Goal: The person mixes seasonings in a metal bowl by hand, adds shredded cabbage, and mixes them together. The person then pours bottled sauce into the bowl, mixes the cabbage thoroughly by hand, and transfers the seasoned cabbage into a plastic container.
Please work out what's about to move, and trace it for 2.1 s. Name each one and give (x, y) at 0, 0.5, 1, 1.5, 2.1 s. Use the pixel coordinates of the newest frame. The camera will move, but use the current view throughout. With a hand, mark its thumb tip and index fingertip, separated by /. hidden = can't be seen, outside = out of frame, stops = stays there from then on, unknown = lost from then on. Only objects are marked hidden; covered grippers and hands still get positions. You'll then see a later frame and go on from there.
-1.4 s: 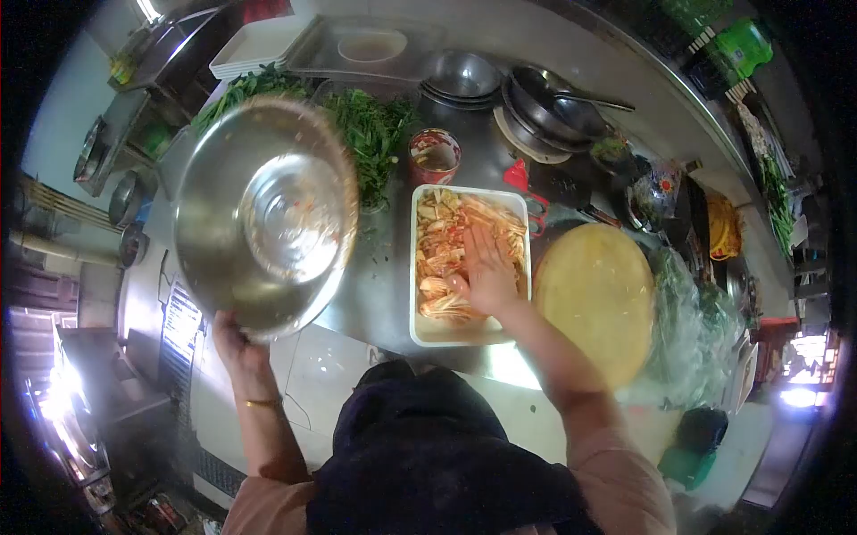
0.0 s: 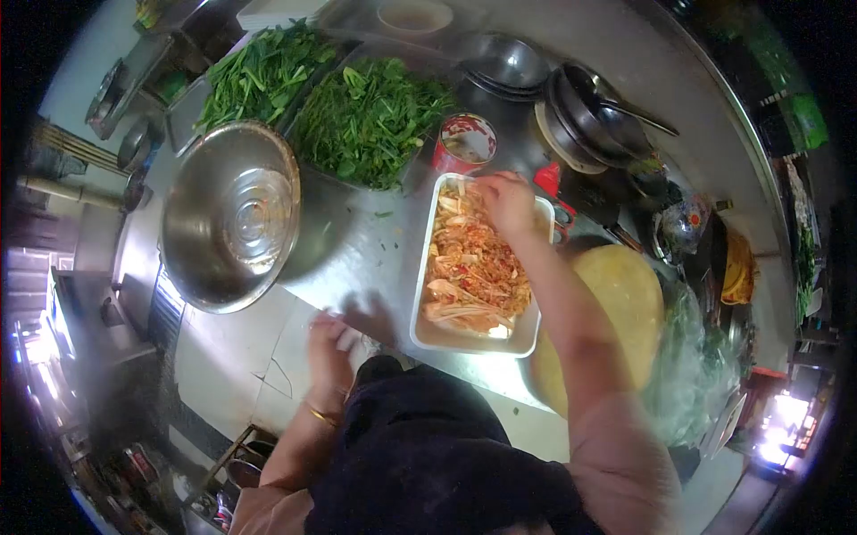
seasoned shredded cabbage: (475, 265) (477, 267) (484, 268) (479, 257) (533, 316)
left hand: (324, 325)/(330, 311) (414, 337)/(417, 315) (423, 332)/(422, 314) (386, 326)/(404, 324) (445, 392)/(436, 401)
right hand: (483, 187)/(480, 183) (456, 212)/(453, 195) (473, 241)/(487, 202) (467, 283)/(491, 247) (561, 294)/(548, 304)

